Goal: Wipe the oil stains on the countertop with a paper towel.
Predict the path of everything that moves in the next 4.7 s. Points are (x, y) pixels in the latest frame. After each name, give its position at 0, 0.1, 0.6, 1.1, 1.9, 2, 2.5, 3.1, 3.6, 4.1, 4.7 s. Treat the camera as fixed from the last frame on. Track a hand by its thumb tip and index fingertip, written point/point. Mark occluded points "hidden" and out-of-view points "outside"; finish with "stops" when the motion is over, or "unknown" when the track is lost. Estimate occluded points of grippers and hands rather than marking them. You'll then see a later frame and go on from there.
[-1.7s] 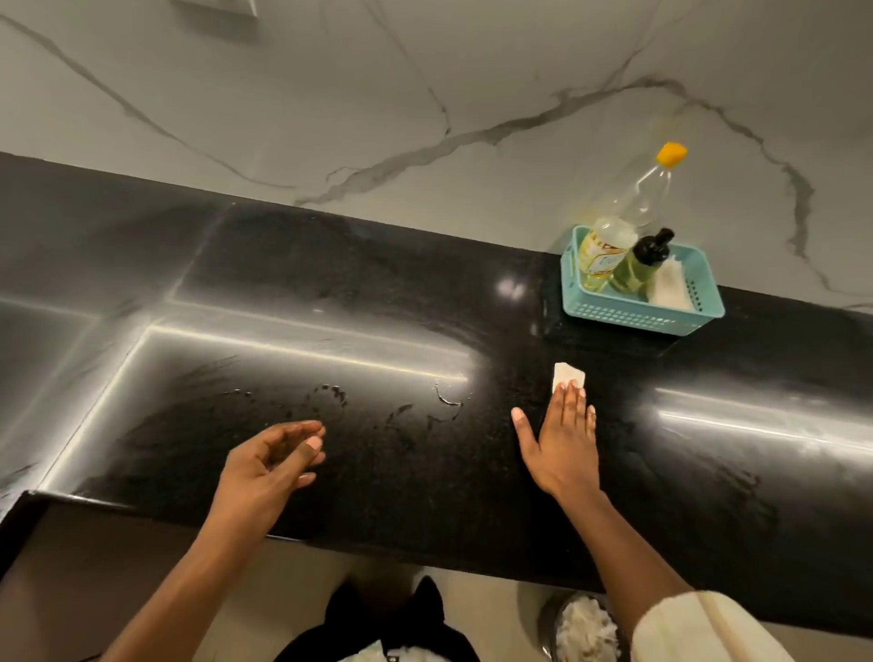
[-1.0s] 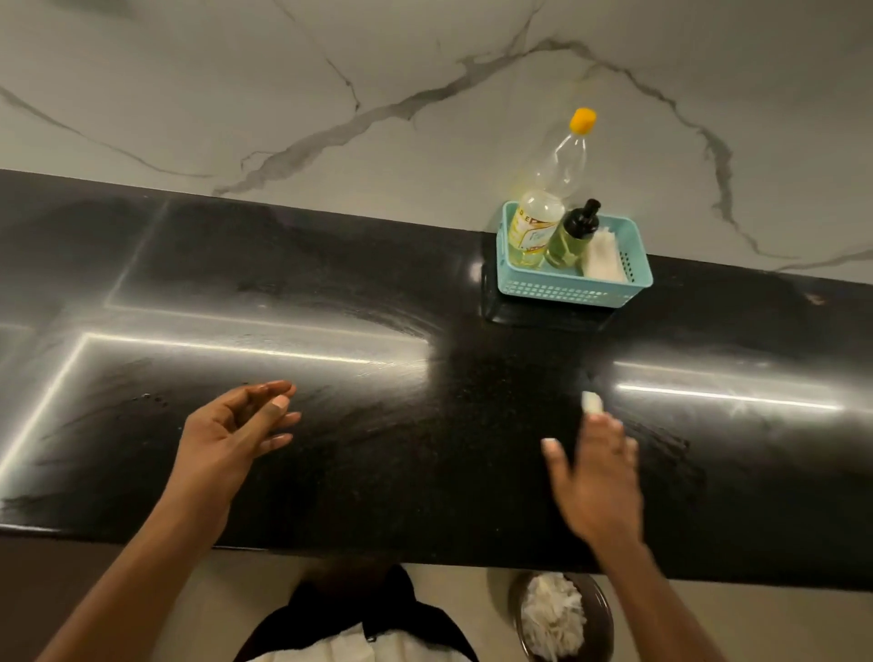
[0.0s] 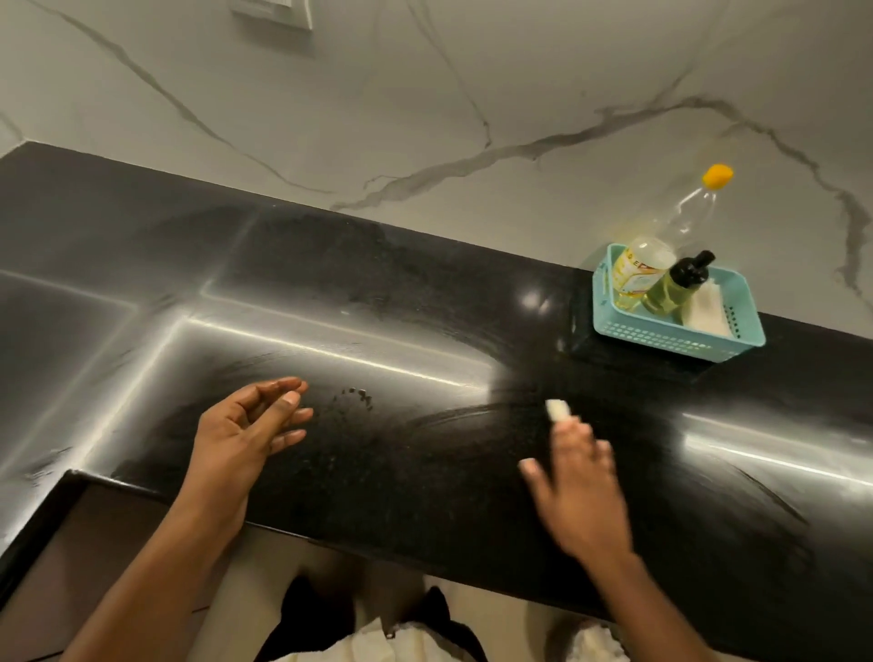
white paper towel: (558, 412) (632, 410) (179, 468) (508, 353) (495, 355) (480, 345) (123, 428) (338, 369) (283, 327) (288, 295) (361, 333)
left hand: (287, 401)/(294, 384) (261, 401)/(269, 385) (177, 403)/(187, 388) (123, 386)/(134, 373) (114, 371)/(126, 358) (111, 375)/(123, 362) (97, 364)/(113, 350) (78, 378)/(92, 365) (73, 368)/(89, 356) outside/(10, 388) outside/(13, 384)
right hand: (532, 464)/(567, 432) (591, 436)/(633, 429) (139, 556)/(190, 467) (457, 368)/(516, 370) (453, 367)/(507, 368) (427, 354)/(489, 360) (93, 500)/(148, 426) (286, 406)/(354, 374) (253, 372)/(299, 336) (219, 322)/(291, 302) (312, 370)/(361, 343)

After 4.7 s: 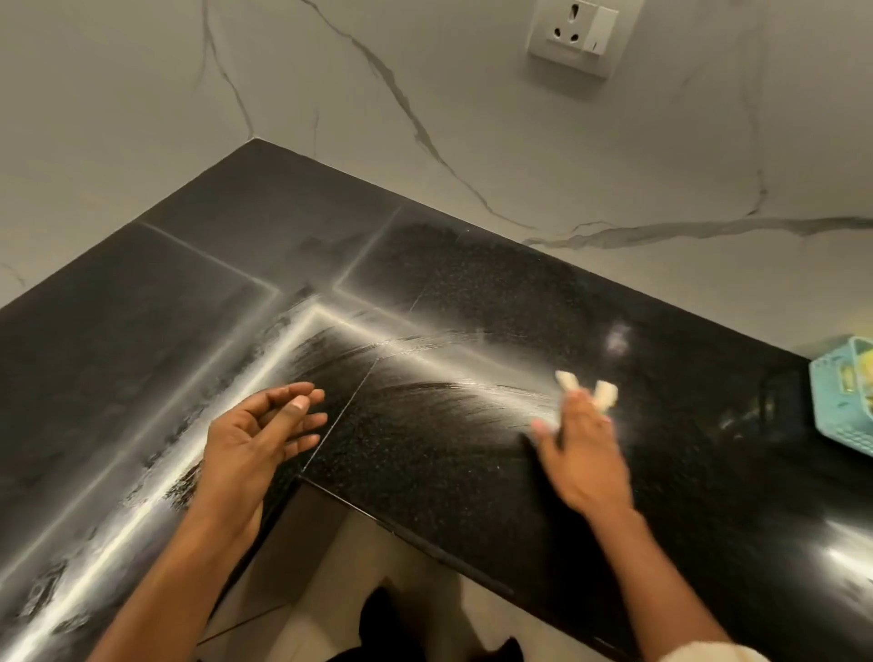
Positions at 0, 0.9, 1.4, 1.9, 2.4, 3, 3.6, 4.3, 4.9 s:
white paper towel: (587, 390) (714, 482) (384, 401) (714, 411) (316, 350) (617, 364) (570, 387) (532, 524) outside
left hand: (297, 404)/(306, 391) (366, 391)/(374, 378) (360, 394)/(369, 381) (330, 376)/(337, 364) (302, 370)/(312, 359) (306, 385)/(315, 371) (354, 404)/(365, 389) (489, 575)/(481, 513) outside
right hand: (537, 421)/(571, 396) (663, 496)/(698, 483) (308, 464)/(334, 418) (660, 408)/(703, 409) (276, 431)/(304, 367) (557, 360)/(598, 377) (526, 421)/(560, 396) (487, 594)/(527, 527) outside

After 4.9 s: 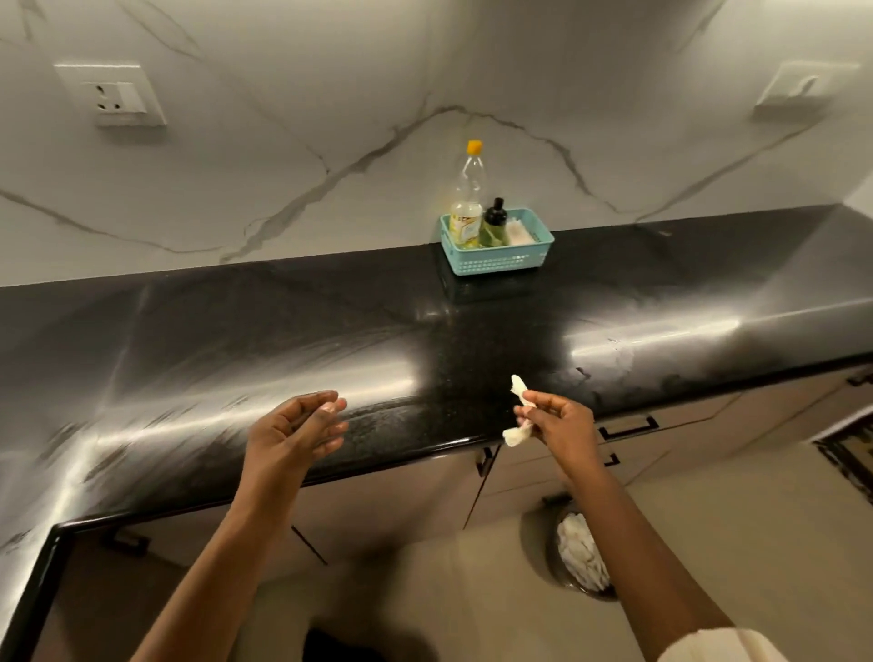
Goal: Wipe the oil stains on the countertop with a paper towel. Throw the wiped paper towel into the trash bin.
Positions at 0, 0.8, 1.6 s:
white paper towel: (521, 411) (668, 418) (730, 486)
left hand: (331, 408)/(336, 396) (662, 426)/(663, 419) (715, 487)/(723, 489)
right hand: (526, 417)/(525, 402) (676, 431)/(674, 416) (739, 503)/(734, 490)

